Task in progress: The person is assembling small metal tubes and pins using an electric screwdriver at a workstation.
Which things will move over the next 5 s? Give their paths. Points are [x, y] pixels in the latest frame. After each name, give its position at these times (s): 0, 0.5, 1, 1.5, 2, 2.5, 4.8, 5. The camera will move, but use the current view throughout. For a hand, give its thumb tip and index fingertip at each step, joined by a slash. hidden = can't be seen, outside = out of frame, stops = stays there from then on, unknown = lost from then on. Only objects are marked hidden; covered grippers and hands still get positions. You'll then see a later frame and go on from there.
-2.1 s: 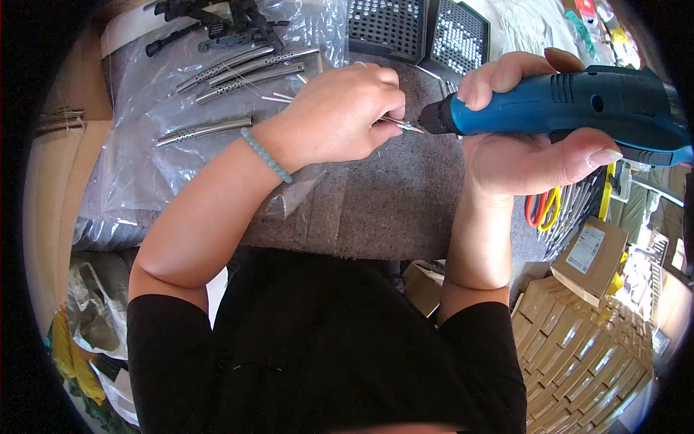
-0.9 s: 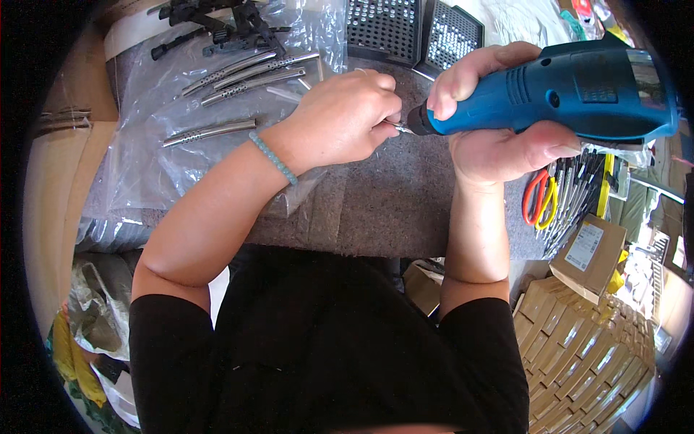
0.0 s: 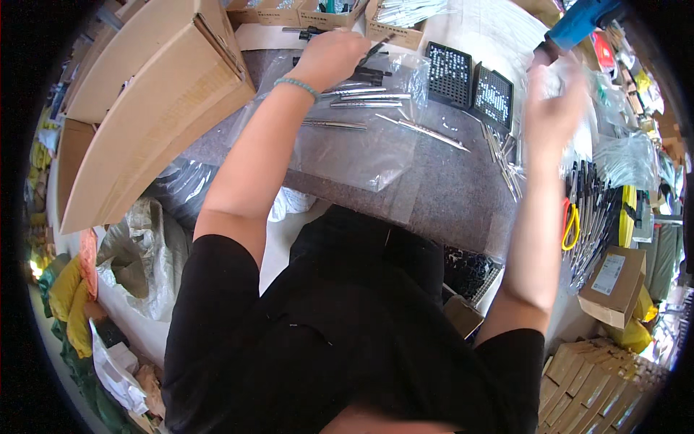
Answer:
perforated metal tube: [427, 131] [446, 113] [463, 128] [439, 133] [441, 137] [441, 142] [464, 145] [466, 143]
black plastic connector: [374, 50] [375, 54] [385, 56] [395, 68] [394, 71] [413, 80] [449, 111] [447, 111]
left hand: [364, 57]/[363, 54] [371, 60]/[355, 57] [372, 62]/[367, 54] [384, 67]/[397, 65] [380, 67]/[395, 66] [406, 81]/[409, 81] [450, 121]/[463, 127] [451, 122]/[465, 130]
right hand: [521, 60]/[545, 57] [440, 118]/[442, 106] [458, 134]/[459, 130] [436, 145]/[436, 134] [437, 149]/[437, 138] [438, 155]/[436, 132] [460, 156]/[458, 145] [459, 154]/[452, 147]

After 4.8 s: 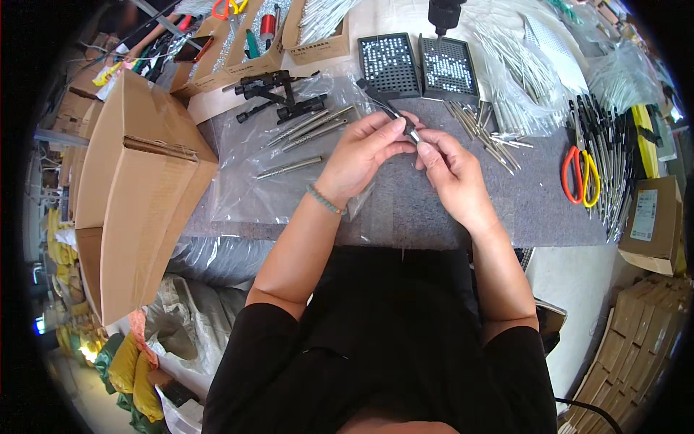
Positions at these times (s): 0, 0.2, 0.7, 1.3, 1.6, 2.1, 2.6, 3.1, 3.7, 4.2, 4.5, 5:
perforated metal tube: [416, 139] [416, 137] [413, 134] [415, 132] [409, 129] [412, 132] [457, 146] hidden hidden hidden hidden hidden
black plastic connector: [388, 109] [386, 109] [381, 107] [378, 103] [374, 102] [369, 102] [438, 127] hidden hidden hidden hidden hidden
perforated metal tube: [297, 127] [297, 127] [297, 127] [297, 127] [297, 127] [297, 127] [297, 127] [297, 127] [298, 130] [372, 98] [357, 99] [363, 102]
left hand: [391, 119]/[411, 118] [392, 120]/[414, 120] [391, 120]/[413, 119] [393, 120]/[413, 117] [389, 118]/[409, 112] [381, 115]/[400, 109] [398, 127]/[415, 117] [458, 189]/[457, 169] [304, 136]/[296, 129] [372, 116]/[370, 114] [373, 100]/[389, 106] [379, 105]/[393, 111]
right hand: [419, 151]/[416, 139] [416, 150]/[410, 144] [413, 142]/[406, 134] [410, 137]/[417, 127] [408, 139]/[416, 121] [408, 141]/[419, 125] [454, 151]/[461, 137] [628, 181]/[633, 173] [403, 137]/[395, 114] [385, 122]/[389, 107] [539, 85]/[538, 77] [514, 74]/[516, 75]

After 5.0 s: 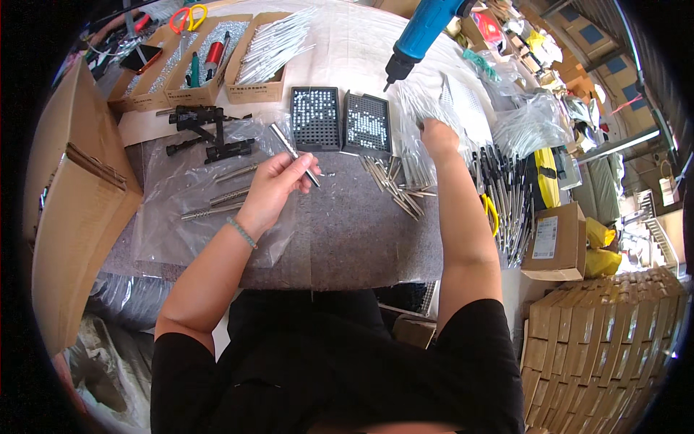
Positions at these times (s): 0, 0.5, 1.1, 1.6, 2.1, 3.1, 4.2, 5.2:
perforated metal tube: [295, 154] [292, 154] [287, 149] [252, 139] [250, 139] [257, 141] [285, 144] [294, 147]
thin white rod: hidden hidden [325, 159] [300, 141] [301, 141] [269, 141] [241, 135] [245, 136]
left hand: [304, 157]/[315, 163] [304, 157]/[314, 163] [320, 168]/[333, 156] [291, 140]/[300, 137] [288, 137]/[300, 134] [249, 125]/[263, 120] [296, 148]/[306, 142] [286, 147]/[298, 141]
right hand: [425, 130]/[427, 130] [441, 119]/[442, 123] [350, 173]/[347, 173] [323, 160]/[323, 155] [327, 158]/[326, 155] [328, 167]/[329, 160] [327, 169]/[329, 155] [324, 171]/[327, 153]

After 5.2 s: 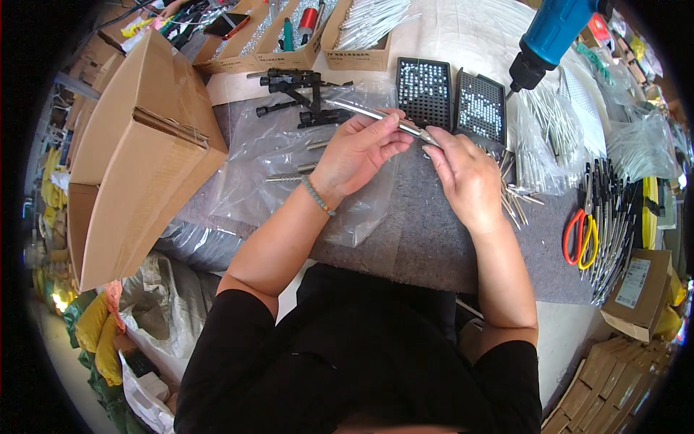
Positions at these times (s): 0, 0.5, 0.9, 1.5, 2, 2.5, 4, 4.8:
perforated metal tube: [395, 123] [383, 126] [397, 126] [407, 130] [391, 119] [389, 124] [421, 145] [417, 184]
thin white rod: [340, 104] [326, 99] [353, 93] [345, 106] [326, 103] [325, 98] [374, 113] [355, 170]
left hand: [388, 121]/[402, 116] [417, 146]/[428, 147] [353, 96]/[383, 88] [403, 131]/[416, 124] [384, 117]/[395, 113] [383, 121]/[397, 119] [423, 177]/[424, 166] [428, 195]/[433, 184]
right hand: [428, 153]/[433, 134] [418, 157]/[424, 147] [424, 154]/[429, 145] [422, 154]/[437, 126] [437, 147]/[440, 136] [428, 156]/[434, 138] [452, 171]/[451, 168] [510, 208]/[508, 203]

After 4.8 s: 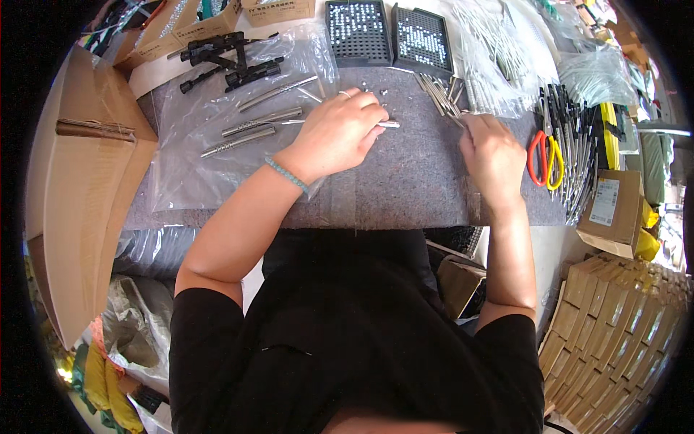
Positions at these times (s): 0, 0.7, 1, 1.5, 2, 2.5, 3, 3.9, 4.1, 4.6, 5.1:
blue electric screwdriver: hidden hidden hidden outside outside outside outside [484, 2] outside outside [484, 13]
small metal pin: [462, 123] [400, 126] [399, 124] [404, 127] [398, 123] [398, 124] [399, 124] [392, 116] stops
left hand: [377, 132]/[381, 120] [377, 132]/[382, 119] [376, 132]/[382, 119] [375, 135]/[397, 125] [370, 134]/[390, 122] [371, 136]/[390, 123] [371, 135]/[390, 122] [386, 109]/[380, 82] [383, 104]/[374, 88] [377, 98]/[376, 91] [381, 117]/[376, 93]
right hand: [468, 134]/[466, 129] [414, 134]/[416, 123] [403, 137]/[407, 112] unknown

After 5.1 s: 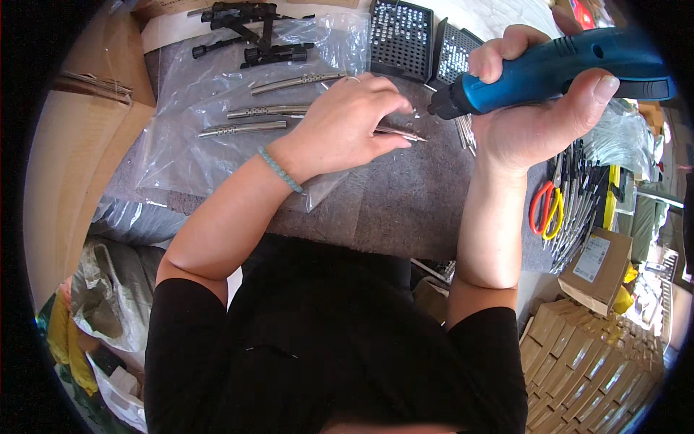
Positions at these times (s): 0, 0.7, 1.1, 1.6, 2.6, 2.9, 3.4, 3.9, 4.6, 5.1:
blue electric screwdriver: [553, 69] [532, 86] [528, 84] [526, 79] outside outside outside outside [533, 73] [526, 62]
perforated metal tube: [384, 129] [387, 133] [389, 133] [390, 136] [345, 120] [368, 128] [367, 124] [376, 128] [385, 120] [389, 122]
thin white rod: [297, 116] [300, 116] [300, 117] [305, 111] [311, 115] [309, 120] [310, 118] [312, 119] [310, 112] [311, 112]
left hand: [403, 136]/[404, 110] [394, 143]/[396, 131] [395, 143]/[393, 137] [394, 143]/[396, 132] [417, 152]/[417, 145] [400, 149]/[402, 137] [404, 144]/[399, 138] [401, 143]/[401, 134] [402, 133]/[400, 123] [400, 132]/[399, 123]
right hand: [614, 73]/[550, 20] [553, 101]/[511, 36] [544, 108]/[501, 38] [537, 119]/[479, 43] outside outside outside outside [547, 76]/[514, 36] [545, 79]/[493, 25]

